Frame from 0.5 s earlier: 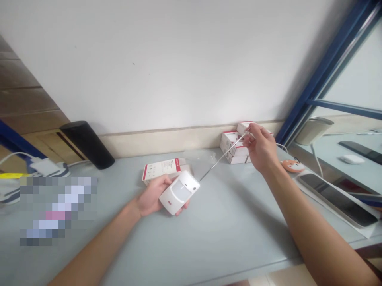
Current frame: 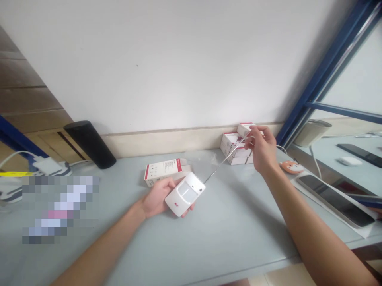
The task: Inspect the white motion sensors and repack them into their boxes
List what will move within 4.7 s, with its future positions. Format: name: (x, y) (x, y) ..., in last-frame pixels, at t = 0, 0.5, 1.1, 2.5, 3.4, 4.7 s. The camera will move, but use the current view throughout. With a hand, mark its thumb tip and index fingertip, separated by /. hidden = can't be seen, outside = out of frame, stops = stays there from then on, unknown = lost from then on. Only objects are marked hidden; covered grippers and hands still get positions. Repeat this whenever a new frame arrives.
white motion sensor with antenna: (185, 195) (184, 194) (185, 196) (183, 194) (172, 175) (187, 184)
left hand: (177, 188)/(193, 191) (177, 187)/(192, 190) (178, 188)/(193, 190) (176, 185)/(191, 192) (165, 174)/(177, 169) (178, 179)/(188, 164)
right hand: (250, 127)/(252, 133) (246, 128)/(248, 128) (245, 131)/(247, 126) (225, 141)/(227, 141) (218, 159)/(213, 158) (219, 149)/(218, 147)

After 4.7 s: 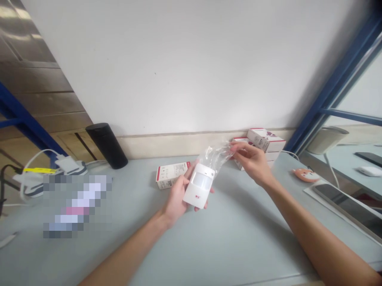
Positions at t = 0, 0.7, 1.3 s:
white motion sensor with antenna: (199, 186) (205, 177) (211, 176)
clear plastic bag: (214, 157) (212, 149) (206, 155)
left hand: (192, 180)/(199, 166) (197, 175)/(195, 171) (204, 183)/(199, 167)
right hand: (232, 151)/(231, 150) (210, 167)/(204, 166) (212, 185)/(207, 177)

